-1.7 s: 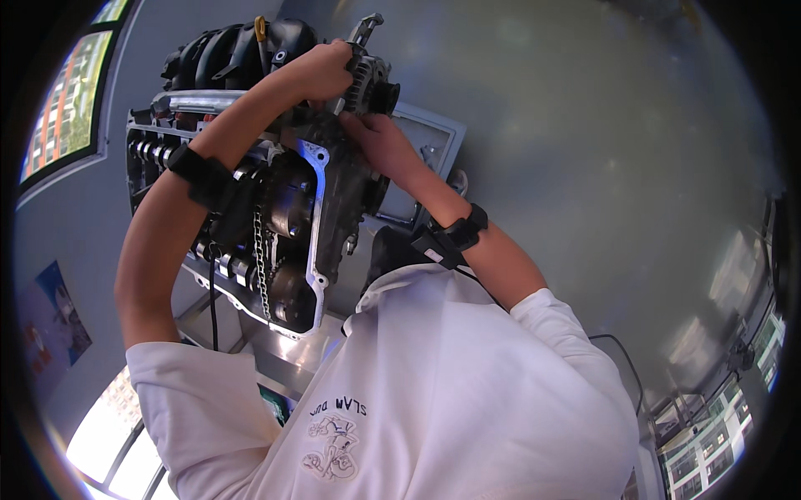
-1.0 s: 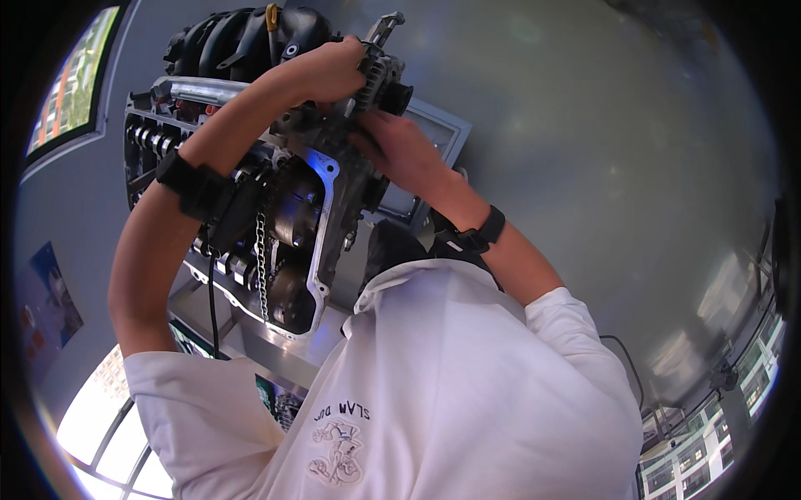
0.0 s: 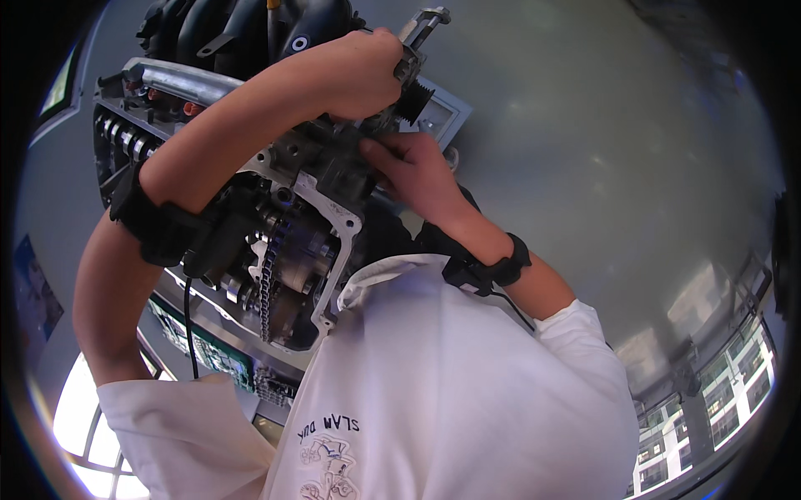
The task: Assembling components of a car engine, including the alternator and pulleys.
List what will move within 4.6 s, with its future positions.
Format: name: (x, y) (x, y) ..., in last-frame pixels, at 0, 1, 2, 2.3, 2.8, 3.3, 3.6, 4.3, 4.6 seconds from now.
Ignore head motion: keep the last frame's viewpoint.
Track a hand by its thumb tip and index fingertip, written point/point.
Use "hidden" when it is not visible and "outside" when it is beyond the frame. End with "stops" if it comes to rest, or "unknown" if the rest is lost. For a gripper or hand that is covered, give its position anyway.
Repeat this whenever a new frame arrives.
left hand: (373, 83)/(369, 62) (367, 84)/(372, 43) (275, 128)/(323, 65) (285, 133)/(348, 69) (286, 131)/(375, 58) (278, 142)/(341, 77) (288, 139)/(348, 73) stops
right hand: (363, 149)/(370, 168) (364, 160)/(371, 153) (373, 186)/(384, 167) (374, 182)/(383, 163) (360, 174)/(366, 175) (360, 164)/(357, 188) (358, 160)/(366, 146) (350, 172)/(371, 164) (356, 151)/(370, 147)

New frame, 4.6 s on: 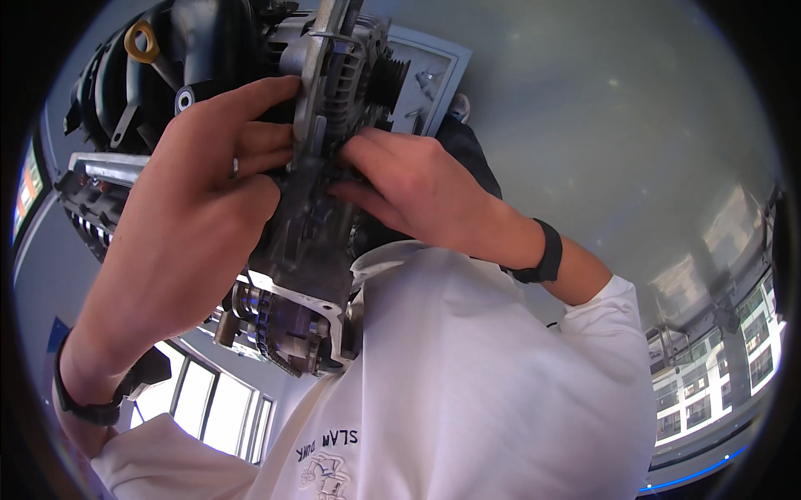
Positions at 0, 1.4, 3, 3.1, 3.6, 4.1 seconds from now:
left hand: (234, 210)/(282, 86) (233, 203)/(278, 86) (228, 190)/(279, 81) stops
right hand: (328, 179)/(347, 162) (442, 124)/(441, 164) (326, 181)/(342, 167) (329, 184)/(346, 171) (327, 186)/(343, 170) (321, 181)/(340, 174)

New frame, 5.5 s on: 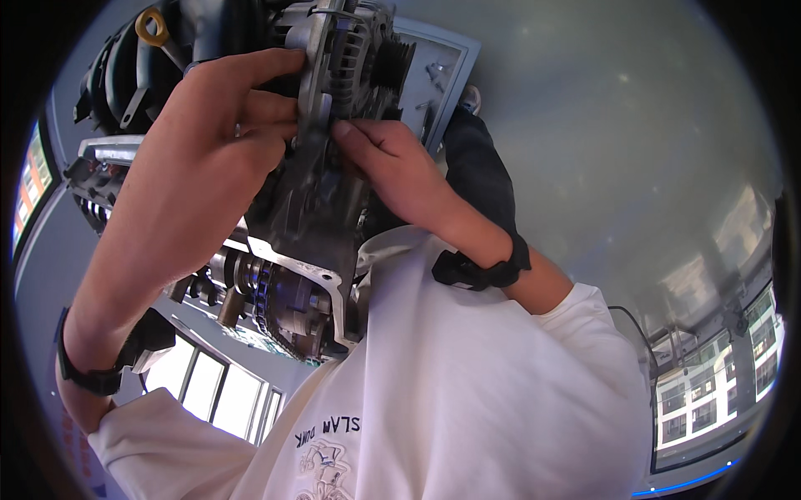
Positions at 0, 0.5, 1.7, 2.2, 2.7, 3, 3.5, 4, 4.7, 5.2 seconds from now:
left hand: (237, 162)/(286, 62) (243, 157)/(292, 64) (240, 159)/(289, 64) (253, 147)/(288, 67) (268, 124)/(293, 116) (265, 130)/(286, 77) (424, 293)/(429, 290) (498, 247)/(500, 244) (575, 222)/(570, 218) (585, 235)/(582, 226)
right hand: (329, 154)/(343, 157) (340, 154)/(353, 136) (335, 149)/(345, 154) (333, 155)/(343, 157) (343, 155)/(342, 143) (332, 147)/(330, 152) (575, 169)/(581, 168) (590, 123)/(593, 107) (735, 238)/(734, 225) (657, 162)/(653, 148)

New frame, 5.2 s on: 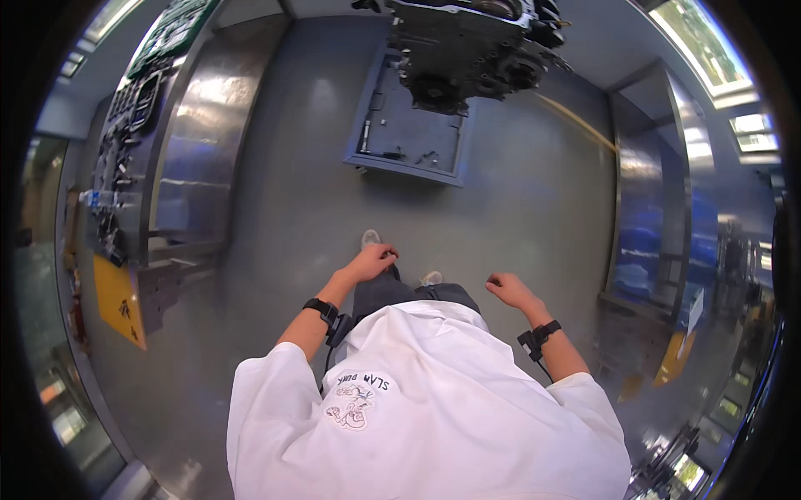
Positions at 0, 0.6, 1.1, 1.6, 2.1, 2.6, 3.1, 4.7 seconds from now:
water pump with black pulley: hidden (105, 229) (105, 229) (105, 229) (120, 223) (107, 229) (86, 245) (480, 143)
left hand: (393, 260)/(394, 259) (332, 348)/(335, 348) (226, 277)/(222, 274) (105, 251)/(110, 249) (116, 224)/(122, 224) (103, 233)/(108, 231) (85, 251)/(90, 246) (456, 155)/(458, 141)
right hand: (489, 284)/(490, 282) (395, 240)/(398, 241) (332, 209)/(338, 211) (244, 189)/(249, 193) (250, 273)/(261, 276) (224, 257)/(232, 261) (121, 229)/(129, 222) (489, 158)/(492, 145)

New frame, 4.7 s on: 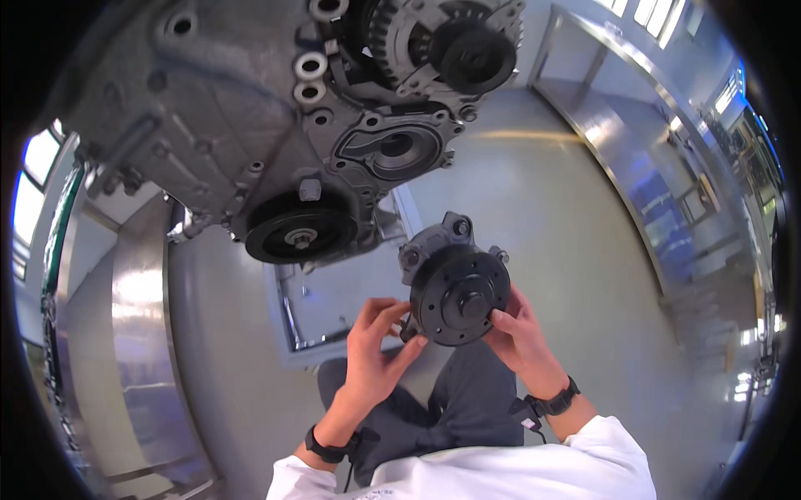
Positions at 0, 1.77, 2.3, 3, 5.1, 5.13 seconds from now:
water pump with black pulley: (457, 287) (452, 215) (423, 186) (430, 169) (379, 354) (379, 354)
left hand: (423, 340)/(410, 307) (442, 275)/(421, 236) (419, 236)/(403, 210) (424, 218)/(393, 186) (372, 362)/(362, 350) (372, 361)/(363, 350)
right hand: (492, 312)/(480, 268) (504, 224)/(479, 181) (479, 204)/(455, 149) (476, 186)/(463, 133) (418, 357)/(411, 348) (417, 357)/(411, 347)

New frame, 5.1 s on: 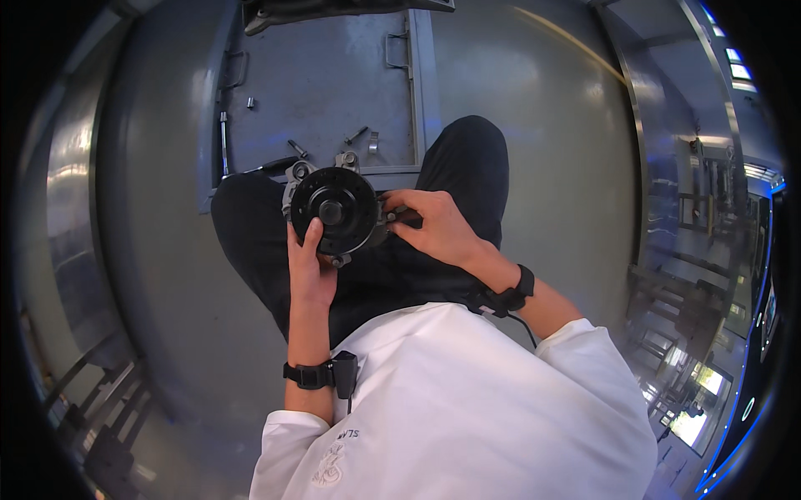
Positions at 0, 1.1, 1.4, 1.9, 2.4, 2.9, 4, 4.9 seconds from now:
water pump with black pulley: (332, 210) (281, 227) (313, 197) (345, 196) (328, 188) (331, 189) (334, 168) (347, 228)
short steel bolt: (390, 216) (305, 146) hidden hidden hidden hidden hidden hidden
short steel bolt: (349, 159) (289, 170) (322, 144) (363, 146) hidden hidden hidden hidden
left hand: (318, 220)/(307, 199) (268, 244)/(257, 222) (302, 210)/(284, 189) (334, 204)/(319, 182) (317, 197)/(303, 182) (319, 199)/(309, 184) (333, 180)/(309, 170) (346, 248)/(318, 218)
right hand: (393, 228)/(386, 210) (304, 161)/(307, 141) (343, 149)/(321, 134) (378, 142)/(365, 131) (394, 194)/(393, 183) (390, 200)/(393, 187) (369, 214)/(372, 204) (394, 119)/(393, 114)

